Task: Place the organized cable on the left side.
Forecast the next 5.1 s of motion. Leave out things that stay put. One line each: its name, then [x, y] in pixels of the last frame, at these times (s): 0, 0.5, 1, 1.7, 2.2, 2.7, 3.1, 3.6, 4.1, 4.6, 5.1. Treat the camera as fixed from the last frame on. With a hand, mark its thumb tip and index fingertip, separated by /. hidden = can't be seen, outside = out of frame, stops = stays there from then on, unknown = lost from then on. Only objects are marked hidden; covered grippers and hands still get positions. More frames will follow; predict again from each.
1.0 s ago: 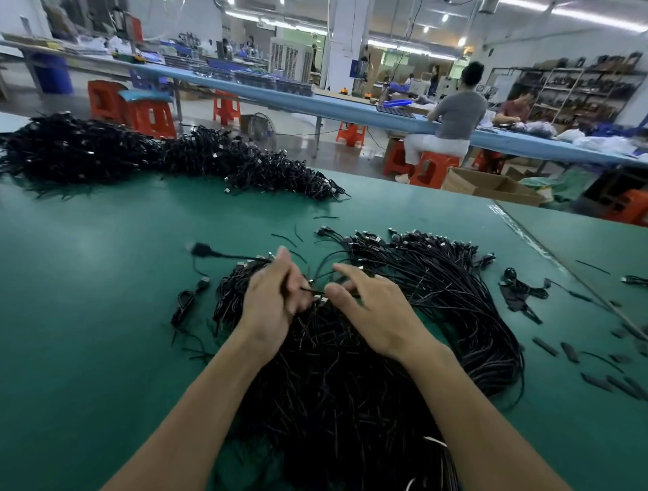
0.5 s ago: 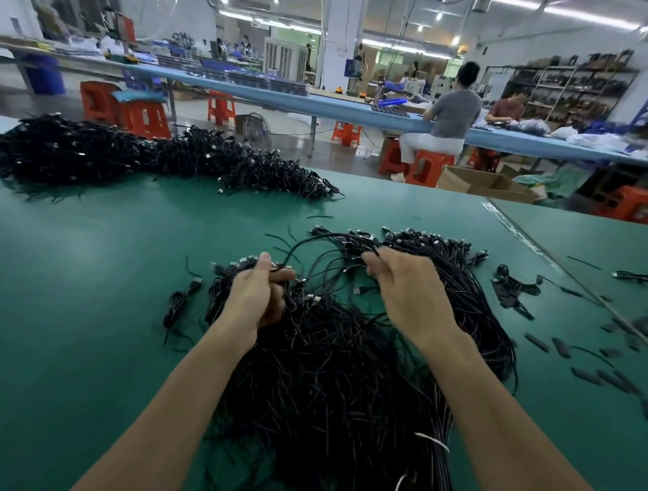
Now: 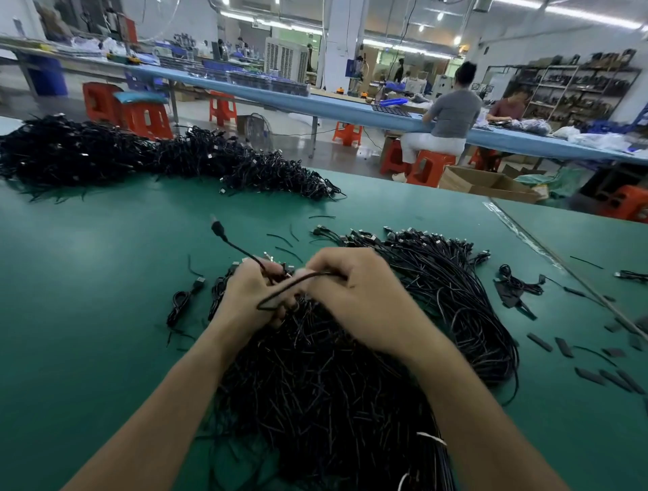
black USB cable: [283, 291] [344, 277] [330, 289] [326, 322] [298, 318] [317, 313] [308, 310] [327, 326] [327, 344] [293, 313] [297, 315]
left hand: [294, 279]/[288, 286] [314, 279]/[337, 350] [316, 269]/[327, 305] [320, 289]/[324, 318] [285, 237]/[310, 257] [324, 269]/[317, 341] [297, 250]/[332, 257] [348, 286]/[320, 346] [343, 295]/[376, 334] [289, 281]/[292, 327] [301, 286]/[315, 326]
right hand: [293, 281]/[299, 294] [398, 247]/[385, 275] [396, 275]/[387, 293] [347, 313]/[353, 343] [328, 324]/[322, 350] [347, 266]/[353, 291] [311, 333]/[332, 361] [335, 319]/[346, 320] [332, 309]/[343, 313] [339, 373]/[363, 377] [363, 349]/[362, 353]

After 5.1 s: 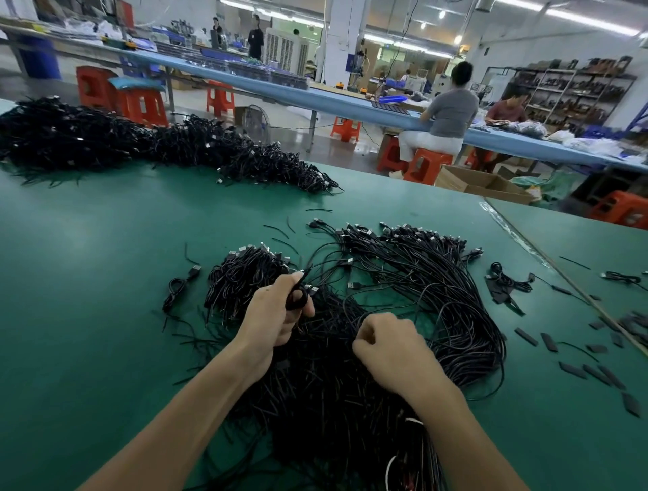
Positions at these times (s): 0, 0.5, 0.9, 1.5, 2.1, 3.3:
black USB cable: [294, 302] [316, 308] [310, 298] [334, 348] [327, 356] [344, 309]
black twist tie: hidden [324, 282] [310, 265] hidden hidden [347, 302]
left hand: [298, 274]/[311, 313] [306, 268]/[349, 290] [295, 255]/[334, 297] [359, 316]/[344, 356] [359, 372]/[348, 362] [341, 289]/[353, 302]
right hand: [356, 337]/[356, 342] [329, 311]/[315, 298] [322, 313]/[319, 313] [323, 332]/[329, 332] [319, 330]/[326, 326] [342, 303]/[333, 319]

